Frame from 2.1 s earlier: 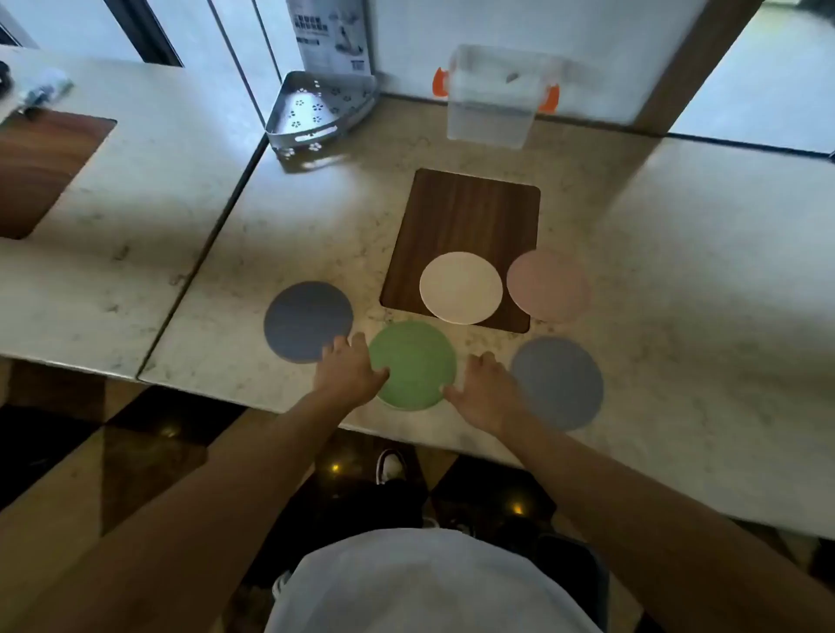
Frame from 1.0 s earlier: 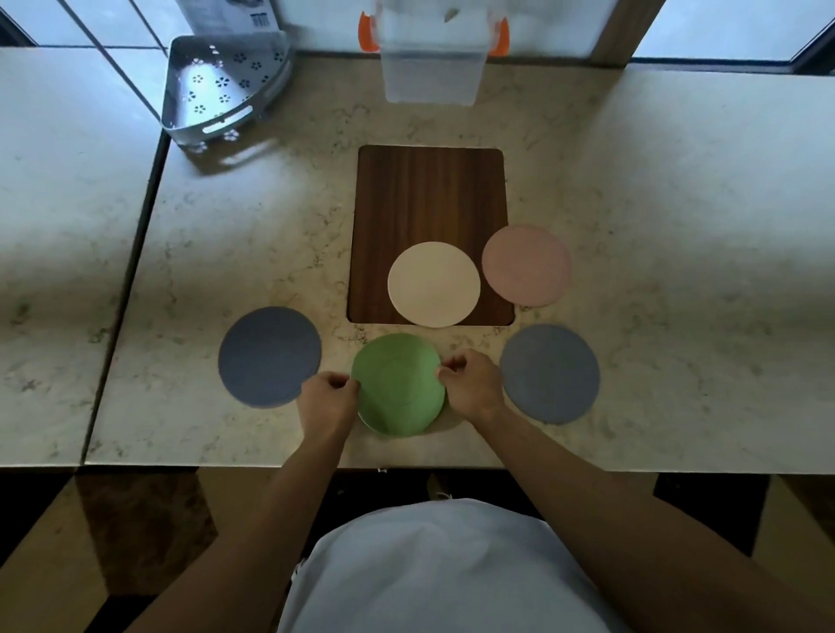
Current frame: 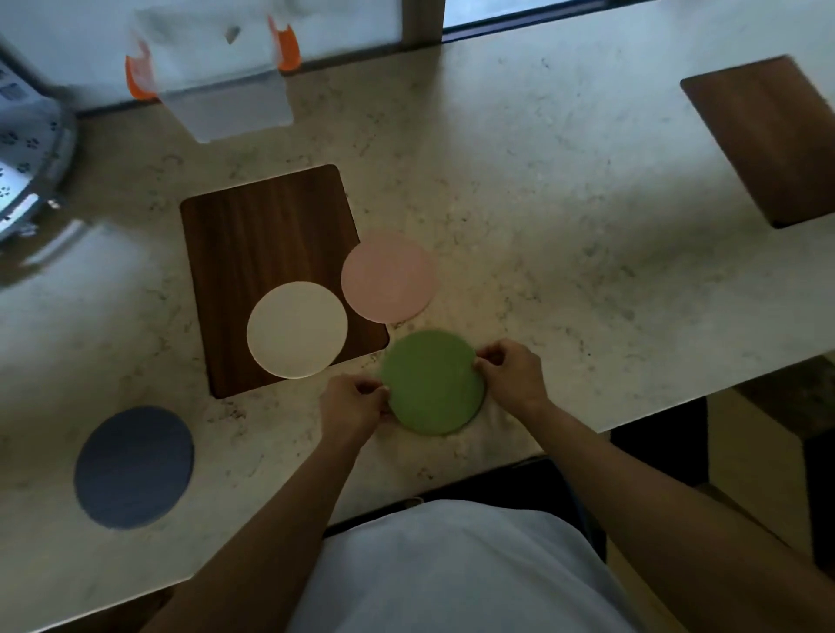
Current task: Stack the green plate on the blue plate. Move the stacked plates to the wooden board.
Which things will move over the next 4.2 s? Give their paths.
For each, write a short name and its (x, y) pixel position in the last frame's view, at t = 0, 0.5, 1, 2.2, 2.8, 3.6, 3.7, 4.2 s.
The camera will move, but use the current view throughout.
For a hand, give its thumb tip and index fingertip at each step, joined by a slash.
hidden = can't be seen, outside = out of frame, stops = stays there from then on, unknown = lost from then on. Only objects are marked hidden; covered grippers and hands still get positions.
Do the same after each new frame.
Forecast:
green round plate: (432, 381) (433, 381) (435, 384) (306, 413) (144, 476) (125, 470) stops
left hand: (385, 391)/(390, 393) (390, 391)/(391, 398) (391, 393)/(391, 391) (252, 444)/(258, 430) (93, 517)/(84, 503) (71, 507)/(73, 494) (70, 507)/(81, 493) (83, 502)/(85, 501)
right hand: (475, 360)/(480, 356) (480, 358)/(482, 356) (480, 362)/(486, 360) (341, 382)/(342, 372) (176, 432)/(182, 420) (162, 428)/(163, 417) (158, 429)/(162, 418) (166, 428)/(167, 429)

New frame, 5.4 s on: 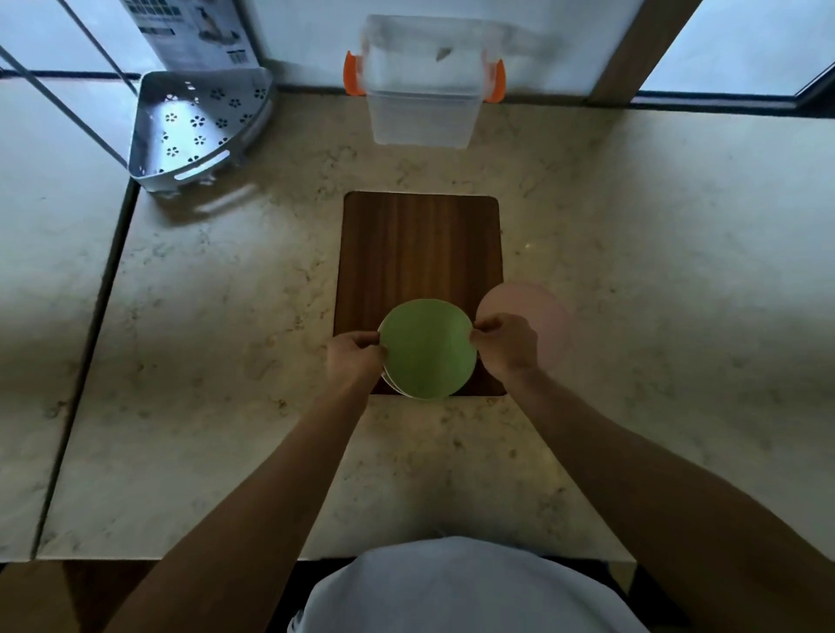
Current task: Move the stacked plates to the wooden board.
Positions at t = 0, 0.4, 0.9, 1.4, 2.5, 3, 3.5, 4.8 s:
green round plate: (427, 347) (426, 347) (421, 346) (423, 349) (493, 328) (526, 326) (524, 326) (533, 323)
left hand: (382, 354)/(383, 341) (382, 349)/(383, 340) (377, 349)/(381, 346) (377, 350)/(383, 349) (451, 319)/(459, 314) (487, 317)/(483, 311) (484, 316)/(483, 311) (496, 311)/(497, 313)
right hand: (473, 330)/(474, 327) (471, 327)/(471, 326) (466, 330)/(465, 341) (467, 335)/(468, 346) (535, 319)/(536, 320) (571, 316)/(567, 316) (571, 315)/(567, 318) (576, 318)/(573, 326)

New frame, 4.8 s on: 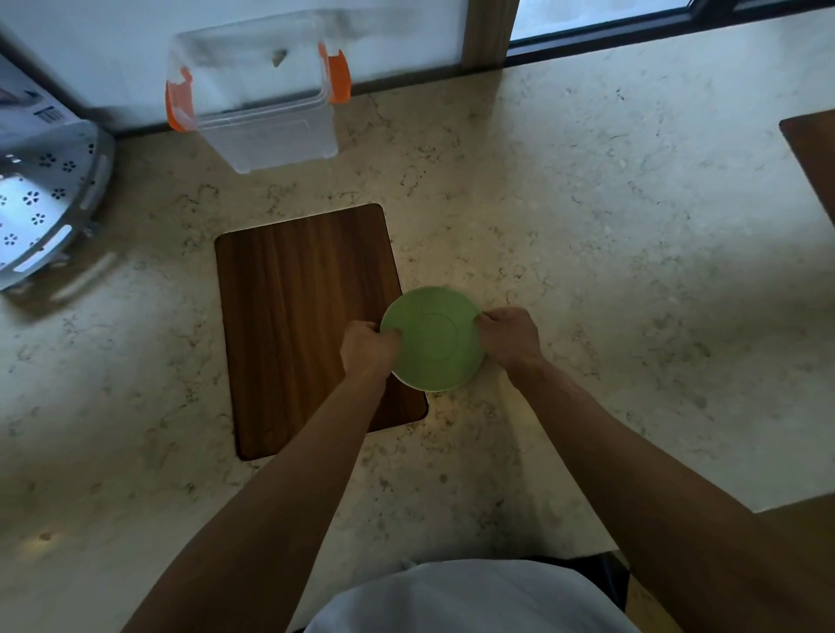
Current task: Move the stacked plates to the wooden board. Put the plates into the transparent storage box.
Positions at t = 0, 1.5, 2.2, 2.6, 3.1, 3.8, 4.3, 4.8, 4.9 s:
green round plate: (433, 338) (245, 51) (249, 40) (261, 64) (266, 72) (266, 78) (264, 70) (248, 57) (245, 66)
left hand: (393, 334)/(393, 336) (173, 62)/(174, 47) (183, 43)/(188, 32) (197, 63)/(197, 51) (200, 69)/(200, 57) (200, 68)/(200, 60) (204, 53)/(197, 58) (153, 34)/(136, 38) (139, 36)/(122, 33)
right hand: (478, 320)/(472, 333) (274, 15)/(263, 5) (281, 21)/(276, 4) (293, 38)/(291, 24) (294, 46)/(297, 35) (297, 51)/(301, 40) (291, 46)/(298, 21) (258, 34)/(270, 18) (243, 34)/(255, 19)

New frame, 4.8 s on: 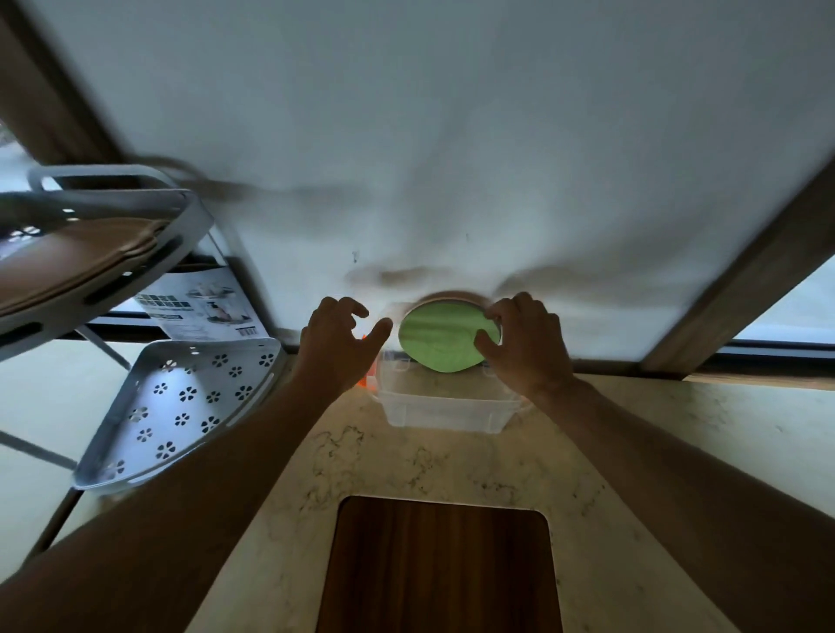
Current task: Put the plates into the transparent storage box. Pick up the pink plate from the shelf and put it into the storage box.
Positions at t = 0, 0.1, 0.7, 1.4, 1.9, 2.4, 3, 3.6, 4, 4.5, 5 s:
pink "Exquisite" plates with hanging tabs: (72, 260) (72, 260) (72, 260) (72, 260) (102, 257) (102, 245) (129, 388) (349, 463) (429, 399) (451, 316) (448, 340)
left hand: (385, 318)/(365, 312) (375, 321)/(356, 309) (46, 396)/(40, 358) outside (3, 311)/(30, 291) outside outside (191, 491)/(190, 462) (352, 376)/(352, 370) (404, 287)/(406, 287) (412, 311)/(414, 308)
right hand: (477, 334)/(490, 319) (467, 335)/(479, 321) (184, 384)/(215, 355) (31, 299)/(81, 329) (55, 270)/(65, 308) outside outside (361, 470)/(374, 466) (506, 360)/(503, 359) (504, 283)/(499, 280) (487, 316)/(482, 307)

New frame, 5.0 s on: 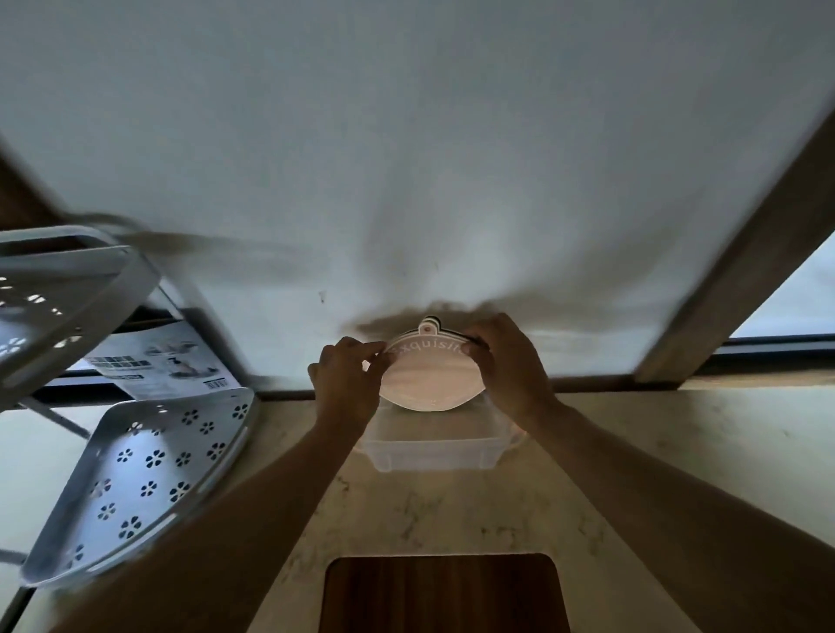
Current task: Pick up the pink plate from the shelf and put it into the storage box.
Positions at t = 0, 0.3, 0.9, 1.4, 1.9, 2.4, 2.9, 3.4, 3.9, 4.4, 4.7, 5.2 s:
right hand: (468, 346)/(461, 337) (468, 344)/(467, 333) (466, 350)/(472, 328) (472, 347)/(481, 341) (470, 359)/(474, 336) (464, 358)/(469, 341) (459, 356)/(464, 339) (460, 362)/(469, 351) (463, 352)/(470, 346) stops

